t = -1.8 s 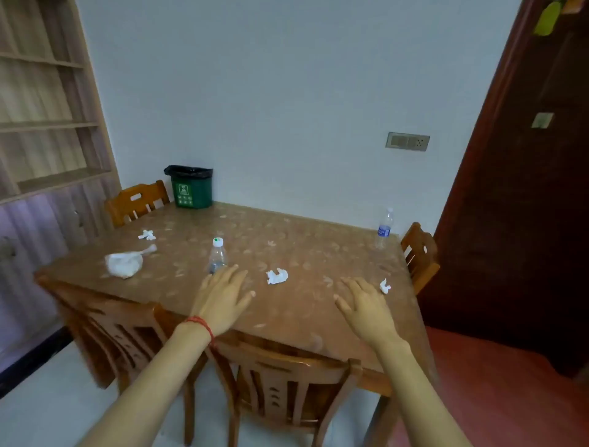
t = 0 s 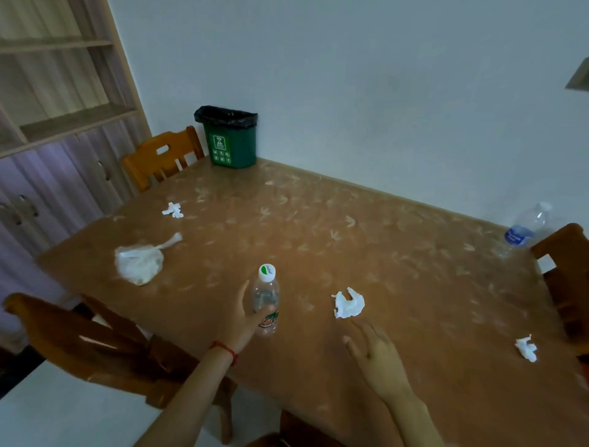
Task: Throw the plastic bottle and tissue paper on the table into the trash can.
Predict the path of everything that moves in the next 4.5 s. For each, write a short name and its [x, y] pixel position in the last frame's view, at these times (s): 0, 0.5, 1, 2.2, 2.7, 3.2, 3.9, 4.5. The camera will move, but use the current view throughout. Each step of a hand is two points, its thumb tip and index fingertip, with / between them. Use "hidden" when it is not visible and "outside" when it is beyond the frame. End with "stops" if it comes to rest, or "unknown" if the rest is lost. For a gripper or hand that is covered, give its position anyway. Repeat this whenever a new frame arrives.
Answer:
clear plastic bottle with green label: [266, 300] [268, 313] [269, 325] [245, 340] [156, 369] outside outside outside
crumpled white tissue: [348, 304] [348, 304] [346, 303] [304, 309] [234, 314] [25, 404] outside outside

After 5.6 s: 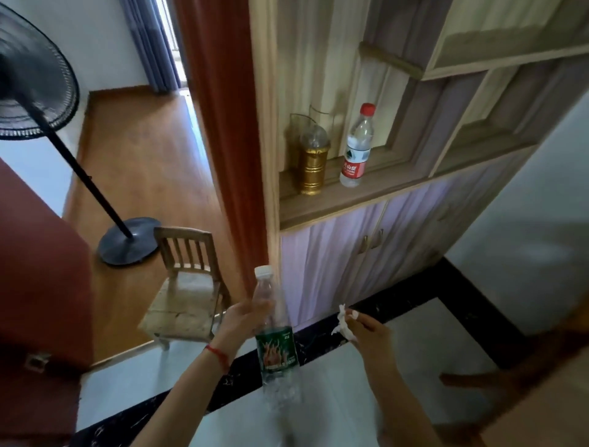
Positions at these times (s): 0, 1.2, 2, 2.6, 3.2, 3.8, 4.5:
clear plastic bottle with green label: [274, 339] [455, 268] [564, 217] outside outside outside outside
crumpled white tissue: [344, 323] [532, 302] outside outside outside outside hidden
left hand: [271, 300]/[272, 302] [474, 251]/[475, 251] [586, 201]/[584, 202] outside outside outside outside
right hand: [340, 315]/[336, 317] [536, 301]/[536, 292] outside outside outside outside outside

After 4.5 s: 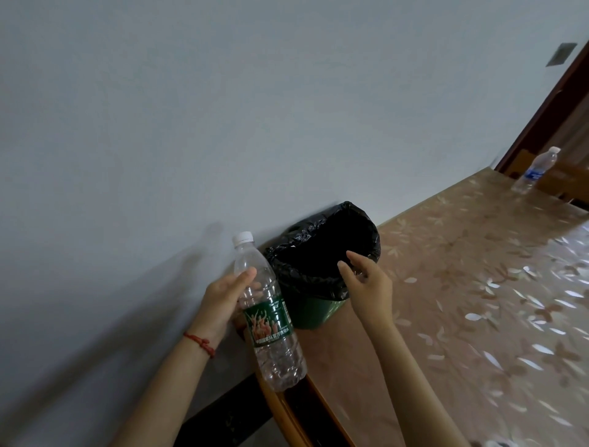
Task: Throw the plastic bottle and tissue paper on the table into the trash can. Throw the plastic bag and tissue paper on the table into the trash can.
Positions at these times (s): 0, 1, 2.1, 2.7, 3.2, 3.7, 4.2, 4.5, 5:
clear plastic bottle with green label: [268, 315] [292, 245] hidden hidden hidden hidden hidden hidden hidden
left hand: [254, 269]/[259, 271] [280, 225]/[270, 232] [331, 352]/[319, 333] [419, 403]/[397, 389] outside outside outside/[503, 430] outside outside
right hand: [340, 262]/[347, 249] [333, 354]/[334, 334] [364, 384]/[379, 359] outside outside outside outside outside outside

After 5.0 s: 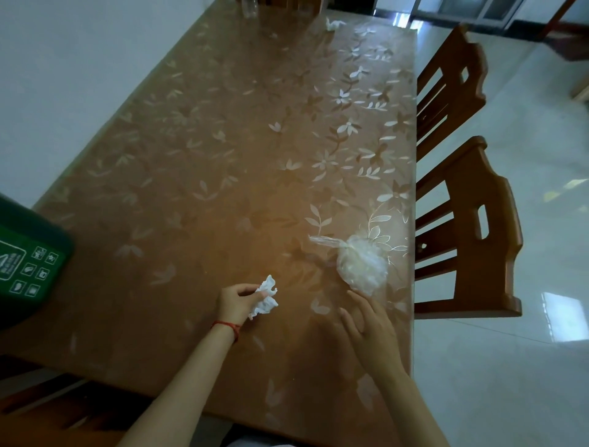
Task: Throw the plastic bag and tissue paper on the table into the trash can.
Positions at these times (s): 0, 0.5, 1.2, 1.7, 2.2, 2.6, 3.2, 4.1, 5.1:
crumpled white tissue: [264, 298] [283, 302] [279, 300] [256, 307] [205, 346] [65, 443] outside outside outside
knotted white plastic bag: [362, 264] [352, 258] [353, 268] [325, 279] [282, 298] [171, 341] outside outside outside
left hand: [270, 292]/[268, 290] [287, 295]/[286, 291] [283, 292]/[281, 288] [259, 299]/[254, 295] [201, 342]/[197, 339] outside outside outside outside
right hand: [341, 308]/[346, 288] [343, 262]/[355, 237] [352, 267]/[362, 250] [328, 279]/[328, 271] [280, 305]/[278, 294] [151, 368]/[146, 350] outside outside outside

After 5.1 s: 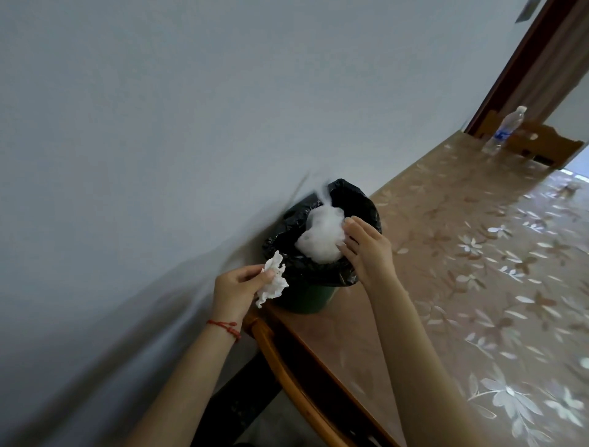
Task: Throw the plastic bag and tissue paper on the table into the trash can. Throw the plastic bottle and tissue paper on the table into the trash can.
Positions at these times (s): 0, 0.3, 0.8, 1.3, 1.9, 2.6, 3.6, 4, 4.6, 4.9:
crumpled white tissue: [272, 279] [274, 267] [313, 225] [310, 240] [310, 240] [310, 240] hidden hidden hidden hidden
knotted white plastic bag: [323, 234] [329, 247] [329, 247] [329, 247] [329, 247] [329, 247] hidden hidden hidden hidden
left hand: [274, 268]/[273, 266] [275, 256]/[275, 255] [316, 215]/[308, 211] [308, 230]/[303, 222] [304, 312]/[290, 303] [413, 368]/[389, 349] outside unknown
right hand: [346, 221]/[348, 220] [342, 250]/[349, 234] [347, 299]/[350, 283] [353, 302]/[356, 284] [367, 343]/[377, 318] outside unknown

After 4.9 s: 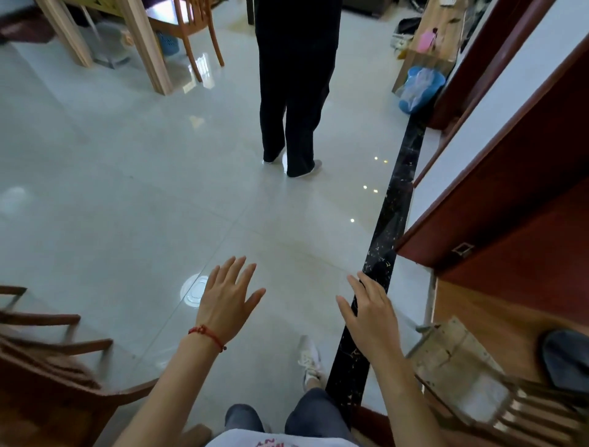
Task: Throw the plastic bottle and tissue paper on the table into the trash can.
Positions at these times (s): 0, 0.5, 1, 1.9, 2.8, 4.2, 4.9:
left hand: [262, 276]/[248, 279] [269, 203]/[254, 217] [194, 169]/[186, 190] [71, 96]/[72, 125] outside outside outside
right hand: [339, 295]/[351, 273] [337, 211]/[341, 194] [253, 163]/[255, 156] [128, 86]/[130, 83] [9, 41]/[7, 36] outside outside

